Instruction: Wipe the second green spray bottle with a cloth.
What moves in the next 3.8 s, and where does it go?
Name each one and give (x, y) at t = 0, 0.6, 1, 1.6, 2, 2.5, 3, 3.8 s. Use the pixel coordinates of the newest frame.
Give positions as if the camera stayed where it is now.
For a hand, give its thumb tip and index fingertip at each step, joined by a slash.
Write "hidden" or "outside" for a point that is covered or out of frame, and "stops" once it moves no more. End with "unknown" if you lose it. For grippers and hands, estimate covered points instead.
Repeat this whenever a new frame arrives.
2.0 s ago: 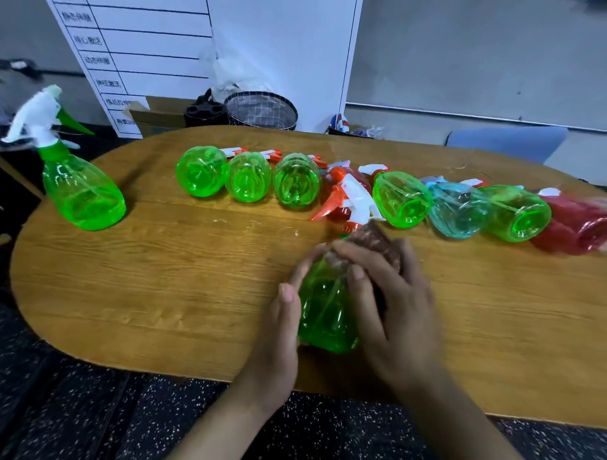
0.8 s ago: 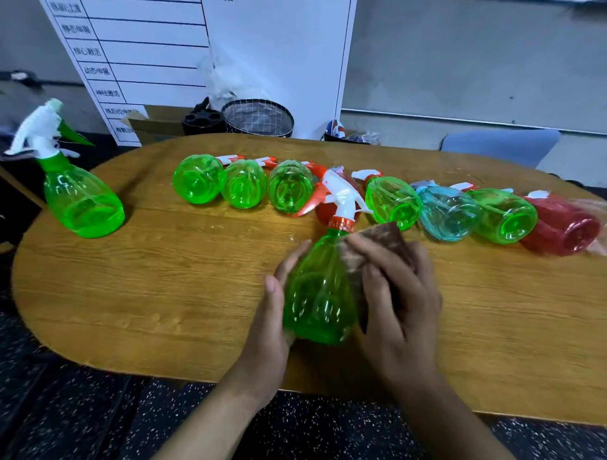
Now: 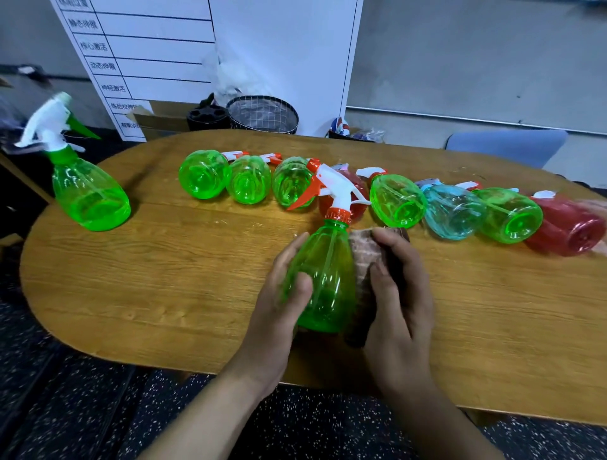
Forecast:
green spray bottle with red trigger: (326, 268) (335, 269) (341, 282) (341, 282) (330, 268) (325, 282) (325, 269) (340, 280)
brown patterned cloth: (367, 275) (367, 269) (380, 255) (389, 252) (330, 311) (366, 265) (368, 277) (373, 257)
left hand: (321, 272)/(309, 235) (327, 273)/(319, 232) (325, 279)/(335, 241) (318, 276)/(336, 241) (309, 267)/(320, 232) (314, 276)/(327, 238) (303, 266)/(321, 234) (325, 266)/(331, 233)
right hand: (375, 267)/(371, 237) (382, 263)/(373, 235) (369, 261)/(357, 230) (378, 259)/(364, 233) (325, 328)/(302, 307) (354, 282)/(338, 256) (360, 292)/(341, 273) (374, 250)/(363, 225)

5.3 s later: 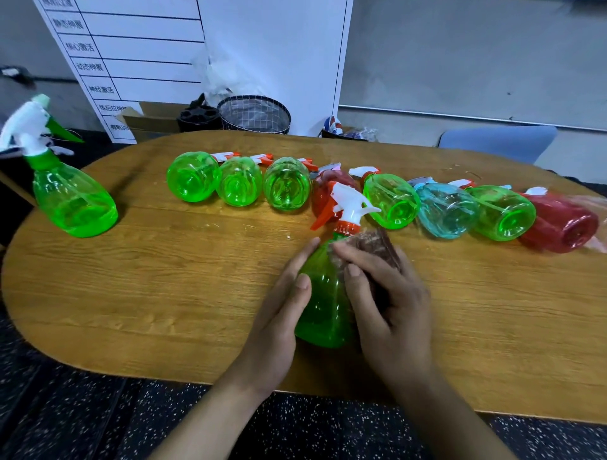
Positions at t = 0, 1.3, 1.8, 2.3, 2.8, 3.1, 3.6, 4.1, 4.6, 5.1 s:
green spray bottle with red trigger: (329, 284) (331, 286) (334, 288) (323, 269) (323, 267) (328, 286) (323, 269) (330, 278) (338, 286) (322, 281)
brown patterned cloth: (371, 257) (367, 269) (377, 270) (329, 318) (332, 302) (372, 274) (322, 317) (372, 278) (373, 266) (372, 275)
left hand: (317, 278)/(324, 240) (314, 273)/(325, 240) (318, 273)/(330, 243) (298, 265)/(314, 236) (299, 266)/(313, 238) (313, 271)/(324, 241) (298, 266)/(312, 236) (331, 285)/(323, 237) (321, 279)/(334, 242) (313, 271)/(324, 237)
right hand: (356, 266)/(342, 244) (363, 267)/(349, 246) (367, 278)/(356, 250) (323, 335)/(299, 314) (322, 322)/(303, 298) (370, 282)/(354, 252) (315, 333)/(295, 313) (378, 272)/(366, 244) (372, 262)/(358, 233) (363, 287)/(348, 259)

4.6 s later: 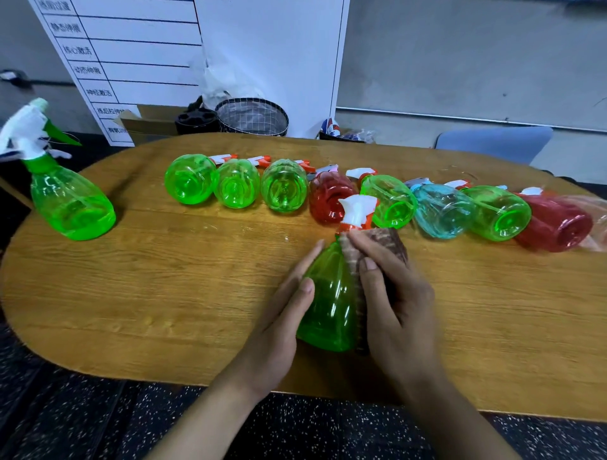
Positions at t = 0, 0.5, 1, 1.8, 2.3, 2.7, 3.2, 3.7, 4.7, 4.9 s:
green spray bottle with red trigger: (335, 286) (319, 282) (318, 270) (317, 270) (318, 268) (322, 272) (327, 276) (313, 270) (323, 280) (324, 286)
brown patterned cloth: (370, 267) (369, 275) (318, 319) (357, 285) (328, 304) (367, 289) (361, 290) (346, 283) (370, 275) (366, 271)
left hand: (318, 280)/(331, 243) (310, 272)/(321, 238) (297, 268)/(309, 231) (306, 269)/(319, 236) (296, 267)/(309, 233) (293, 265)/(308, 231) (306, 265)/(310, 230) (302, 264)/(311, 232) (306, 266)/(317, 236) (308, 274)/(326, 239)
right hand: (368, 262)/(355, 234) (359, 288)/(344, 260) (312, 336)/(291, 319) (351, 298)/(333, 278) (317, 325)/(298, 305) (377, 270)/(370, 244) (376, 268)/(362, 247) (341, 301)/(323, 278) (362, 282)/(350, 255) (353, 283)/(341, 259)

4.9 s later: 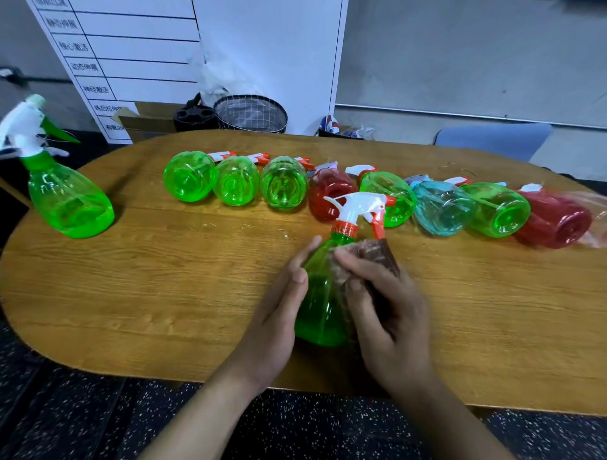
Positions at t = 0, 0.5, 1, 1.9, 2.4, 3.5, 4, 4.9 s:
green spray bottle with red trigger: (324, 283) (333, 285) (315, 267) (334, 280) (318, 262) (321, 267) (323, 274) (318, 276)
brown patterned cloth: (366, 267) (373, 264) (356, 282) (362, 266) (341, 287) (337, 296) (368, 286) (358, 270)
left hand: (308, 271)/(326, 236) (309, 271)/(328, 238) (293, 256)/(307, 228) (318, 270)/(322, 231) (296, 258)/(308, 227) (294, 258)/(308, 230) (295, 257)/(310, 227) (308, 265)/(318, 235)
right hand: (353, 280)/(341, 255) (369, 264)/(357, 236) (349, 295)/(330, 275) (372, 259)/(357, 233) (339, 304)/(319, 283) (326, 320)/(306, 290) (377, 275)/(367, 255) (351, 287)/(335, 258)

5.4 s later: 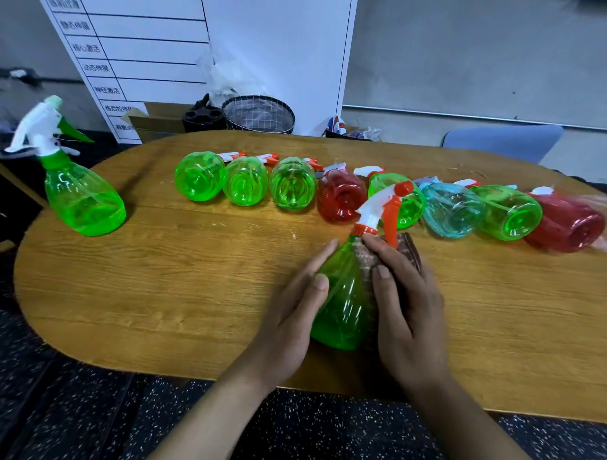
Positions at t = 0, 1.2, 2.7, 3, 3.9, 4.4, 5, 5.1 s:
green spray bottle with red trigger: (346, 285) (326, 271) (347, 284) (332, 267) (327, 270) (336, 268) (331, 267) (331, 265)
brown patterned cloth: (382, 266) (366, 283) (394, 267) (345, 296) (374, 279) (370, 290) (329, 314) (341, 295)
left hand: (327, 279)/(340, 243) (310, 262)/(325, 232) (322, 272)/(339, 244) (303, 261)/(321, 233) (302, 258)/(318, 231) (314, 261)/(320, 228) (305, 262)/(319, 230) (303, 260)/(320, 231)
right hand: (382, 270)/(368, 237) (359, 299)/(345, 270) (392, 261)/(379, 235) (334, 318)/(316, 292) (366, 290)/(350, 269) (381, 270)/(373, 252) (321, 331)/(301, 313) (337, 314)/(317, 294)

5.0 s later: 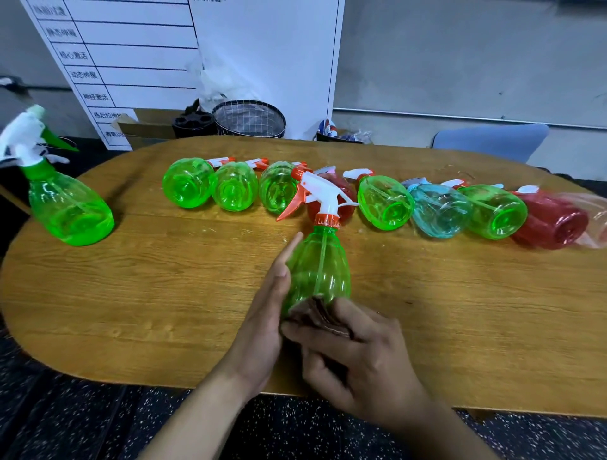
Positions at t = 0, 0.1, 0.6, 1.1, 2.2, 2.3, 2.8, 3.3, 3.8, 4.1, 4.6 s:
green spray bottle with red trigger: (320, 271) (320, 269) (317, 266) (326, 277) (351, 293) (351, 292) (357, 297) (361, 299) (354, 293) stops
brown patterned cloth: (319, 319) (329, 300) (318, 310) (370, 262) (409, 240) (411, 238) (414, 230) (429, 226) (424, 244) (413, 243) (415, 230)
left hand: (293, 267)/(307, 235) (292, 265)/(308, 236) (284, 263)/(305, 234) (342, 311)/(319, 244) (365, 337)/(345, 259) (365, 336)/(346, 258) (370, 342)/(353, 263) (372, 345)/(355, 264) (367, 340)/(349, 260) (362, 334)/(344, 259) (368, 339)/(347, 261)
right hand: (311, 336)/(290, 318) (325, 318)/(306, 299) (313, 330)/(292, 309) (362, 260)/(353, 237) (395, 233)/(393, 221) (397, 231)/(395, 220) (399, 226)/(398, 213) (413, 221)/(414, 208) (408, 232)/(405, 224) (398, 239)/(396, 229) (398, 226)/(395, 214)

